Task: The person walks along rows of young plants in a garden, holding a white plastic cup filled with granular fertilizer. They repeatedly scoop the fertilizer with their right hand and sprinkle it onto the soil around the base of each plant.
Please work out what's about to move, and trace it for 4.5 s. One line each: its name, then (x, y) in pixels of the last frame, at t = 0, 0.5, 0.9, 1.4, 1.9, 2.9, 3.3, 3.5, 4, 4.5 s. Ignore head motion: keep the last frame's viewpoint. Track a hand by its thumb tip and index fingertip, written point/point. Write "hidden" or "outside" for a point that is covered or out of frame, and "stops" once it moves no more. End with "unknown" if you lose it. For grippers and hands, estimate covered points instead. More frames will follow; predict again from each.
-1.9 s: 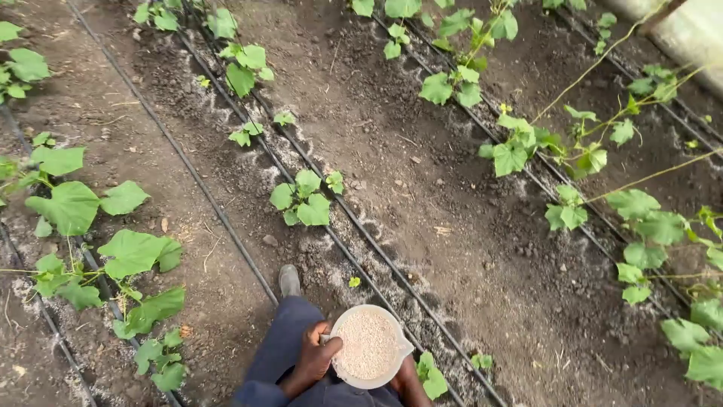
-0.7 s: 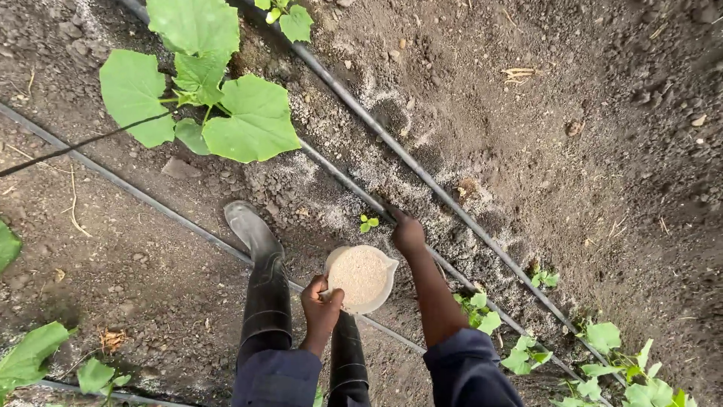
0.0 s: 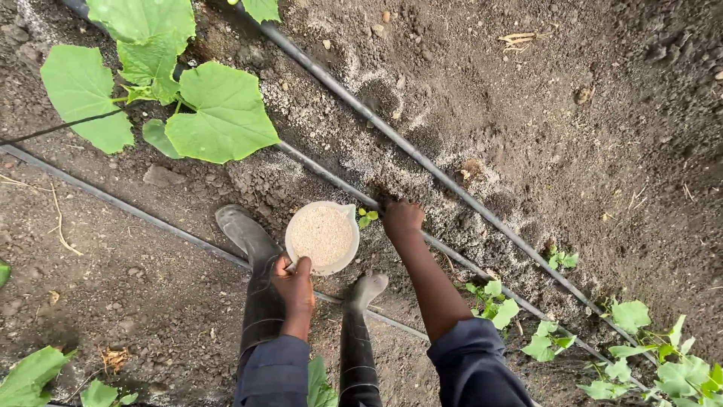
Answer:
white plastic cup of granular fertilizer: (322, 237) (329, 234) (341, 237) (353, 238) (339, 242) (328, 234) (332, 233) (340, 234) (337, 237) (329, 228)
left hand: (313, 265)/(306, 272) (319, 262)/(312, 268) (327, 259)/(319, 267) (335, 263)/(331, 263) (323, 260)/(317, 262) (314, 255)/(309, 261) (317, 257)/(309, 263) (324, 259)/(317, 262) (323, 258)/(316, 264) (314, 247)/(307, 256)
right hand: (394, 217)/(385, 206) (409, 217)/(407, 210) (418, 236)/(422, 222) (349, 261)/(341, 245) (399, 211)/(394, 200) (389, 209)/(376, 197) (385, 232)/(380, 219) (344, 250)/(345, 228) (397, 215)/(396, 203) (371, 205)/(371, 188)

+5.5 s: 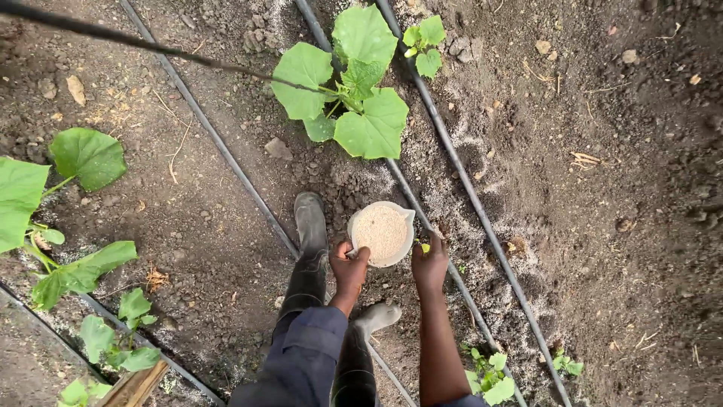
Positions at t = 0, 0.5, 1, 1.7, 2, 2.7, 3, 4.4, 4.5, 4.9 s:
white plastic cup of granular fertilizer: (380, 234) (369, 342) (291, 333) (103, 171) (186, 92) (274, 28) (288, 33) (304, 98) (302, 93) (300, 76)
left hand: (366, 255)/(360, 261) (340, 344)/(337, 339) (255, 345)/(254, 343) (73, 209)/(40, 226) (158, 135)/(139, 144) (259, 55)/(241, 53) (273, 61)/(254, 58) (272, 104)/(254, 101) (271, 99)/(253, 97) (272, 85)/(256, 84)
right hand: (421, 248)/(425, 232) (432, 354)/(432, 328) (425, 335)/(425, 315) (370, 332)/(377, 316) (389, 246)/(391, 232) (359, 87)/(358, 81) (343, 93)/(340, 87) (354, 133)/(357, 112) (373, 151)/(374, 140) (364, 89)/(360, 62)

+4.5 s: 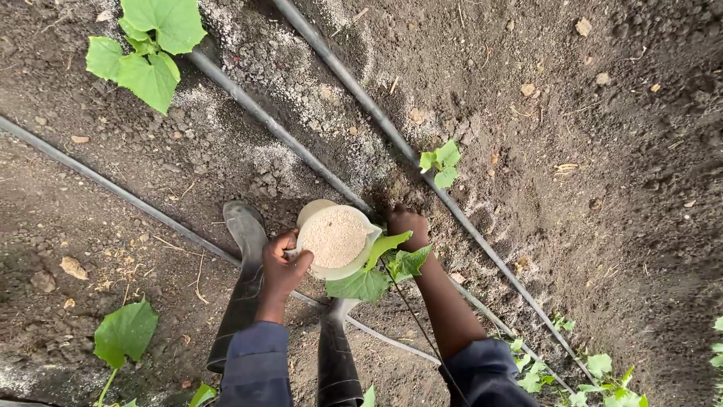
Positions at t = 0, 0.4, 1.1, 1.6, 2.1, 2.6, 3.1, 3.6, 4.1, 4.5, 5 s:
right hand: (390, 227)/(387, 213) (399, 232)/(391, 211) (336, 253)/(328, 246) (400, 212)/(396, 201) (383, 212)/(369, 201) (379, 218)/(371, 208) (386, 215)/(376, 205) (349, 243)/(337, 232) (375, 230)/(366, 220) (381, 209)/(370, 199) (406, 189)/(403, 171)

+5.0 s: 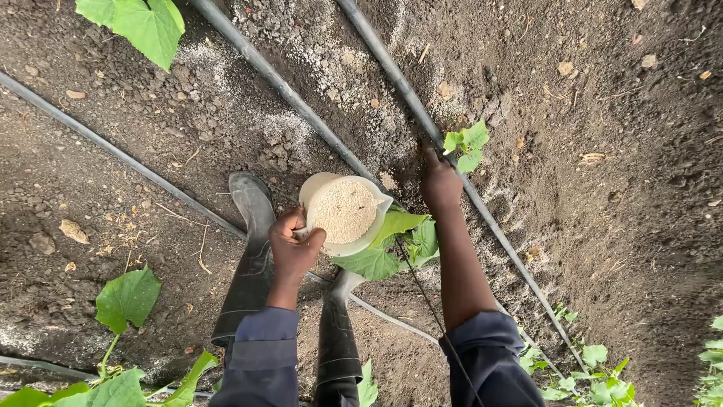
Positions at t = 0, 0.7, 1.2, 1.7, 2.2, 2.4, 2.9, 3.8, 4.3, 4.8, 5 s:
white plastic cup of granular fertilizer: (343, 213) (339, 213) (336, 210) (339, 205) (350, 209) (352, 217) (343, 213) (334, 198) (298, 182) (255, 252) (223, 280)
left hand: (318, 234)/(300, 242) (316, 234)/(298, 242) (312, 233)/(295, 241) (320, 226)/(307, 239) (334, 225)/(319, 240) (339, 232)/(318, 244) (316, 231)/(302, 245) (311, 220)/(299, 235) (279, 215)/(262, 232) (231, 276)/(213, 296) (197, 305)/(178, 328)
right hand: (426, 171)/(424, 151) (441, 179)/(441, 174) (457, 223)/(454, 216) (370, 207)/(354, 199) (375, 223)/(367, 209) (438, 195)/(431, 179) (430, 170)/(434, 161) (418, 171)/(431, 154) (465, 220)/(480, 209) (393, 319)/(400, 310) (334, 305)/(336, 290)

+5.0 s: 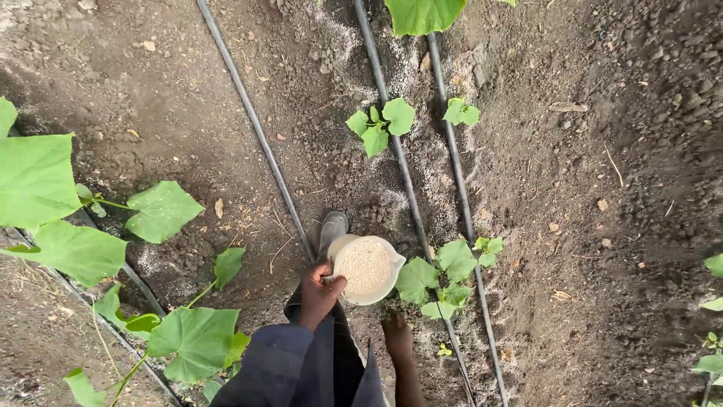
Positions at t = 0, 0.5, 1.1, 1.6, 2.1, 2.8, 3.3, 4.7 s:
white plastic cup of granular fertilizer: (364, 269) (341, 204) (320, 108) (358, 122) (352, 114) (349, 110) (365, 117) (360, 108)
left hand: (342, 278)/(330, 285) (315, 222)/(311, 214) (301, 128)/(288, 127) (333, 135)/(325, 134) (331, 123)/(317, 120) (327, 120)/(319, 117) (341, 121)/(327, 119) (336, 105)/(319, 111)
right hand: (385, 323)/(384, 315) (393, 283)/(395, 272) (409, 150)/(418, 161) (382, 177)/(398, 169) (391, 167)/(387, 163) (410, 200)/(417, 195) (401, 186)/(408, 184) (389, 153)/(391, 138)

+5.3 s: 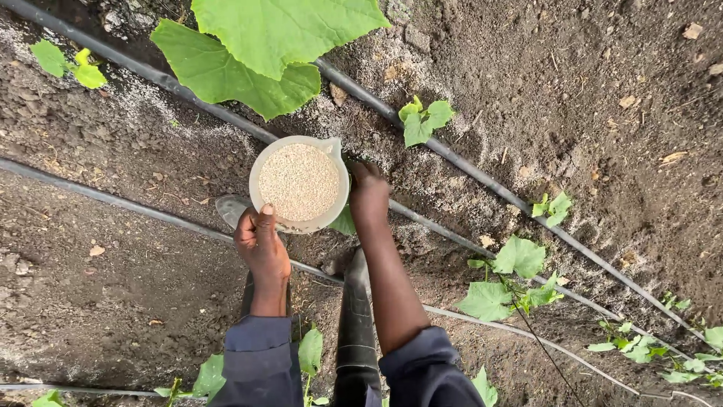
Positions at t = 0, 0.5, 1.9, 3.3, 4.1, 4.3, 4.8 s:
white plastic cup of granular fertilizer: (299, 184) (297, 184) (301, 188) (305, 204) stops
left hand: (268, 208)/(265, 237) (267, 206)/(259, 236) (271, 208)/(263, 236) (280, 218)/(267, 242) stops
right hand: (350, 172)/(345, 164) (348, 209)/(342, 195) (344, 238)/(337, 214) (386, 194)/(374, 184) (386, 199)/(383, 186) (384, 200)/(384, 182) (352, 197)/(367, 180)

